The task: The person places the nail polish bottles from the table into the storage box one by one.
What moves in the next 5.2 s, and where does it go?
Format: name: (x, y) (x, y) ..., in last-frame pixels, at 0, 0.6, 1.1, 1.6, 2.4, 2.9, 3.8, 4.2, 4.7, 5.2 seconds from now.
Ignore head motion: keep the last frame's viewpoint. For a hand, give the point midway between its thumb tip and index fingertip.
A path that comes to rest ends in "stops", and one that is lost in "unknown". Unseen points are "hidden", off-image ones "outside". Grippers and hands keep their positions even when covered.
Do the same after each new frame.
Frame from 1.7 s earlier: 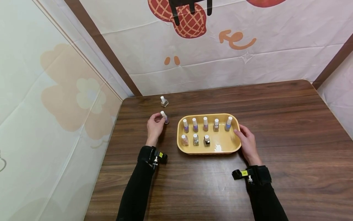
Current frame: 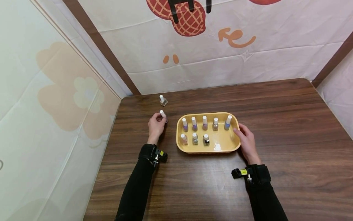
pale pink nail polish bottle: (164, 116) (164, 116) (164, 116) (164, 115) (166, 114) (169, 113) (179, 114) (186, 116) (195, 120) (203, 124)
left hand: (158, 115) (158, 116) (157, 116) (158, 114) (160, 113) (162, 112) (173, 115) (180, 117) (189, 120) (197, 126)

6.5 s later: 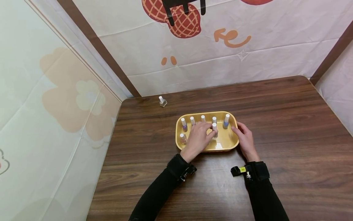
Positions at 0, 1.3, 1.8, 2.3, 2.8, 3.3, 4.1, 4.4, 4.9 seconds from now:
left hand: (208, 132) (209, 137) (209, 137) (208, 137) (209, 137) (207, 133) (170, 110) (159, 106) (153, 103)

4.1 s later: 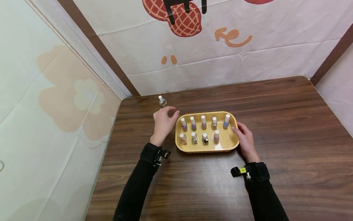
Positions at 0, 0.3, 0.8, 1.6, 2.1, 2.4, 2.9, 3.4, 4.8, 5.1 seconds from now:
left hand: (170, 110) (159, 106) (153, 103) (153, 100) (157, 98) (157, 98) (157, 98) (156, 98) (157, 95) (159, 95)

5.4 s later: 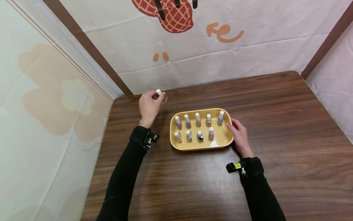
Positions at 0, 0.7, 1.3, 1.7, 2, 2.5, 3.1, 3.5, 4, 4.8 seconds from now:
clear nail polish bottle: (162, 96) (170, 99) (178, 106) (186, 108) (192, 111) (202, 115) (208, 118) (215, 119) (221, 121) (225, 127)
left hand: (155, 95) (164, 99) (173, 106) (180, 108) (186, 111) (196, 115) (202, 118) (209, 119) (214, 120) (217, 126)

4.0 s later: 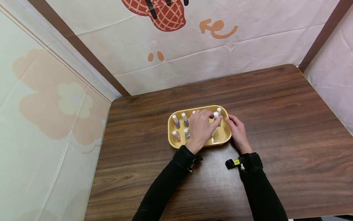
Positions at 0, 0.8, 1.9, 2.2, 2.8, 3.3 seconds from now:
clear nail polish bottle: (217, 118) (221, 124) (222, 128) stops
left hand: (210, 118) (214, 123) (215, 127) stops

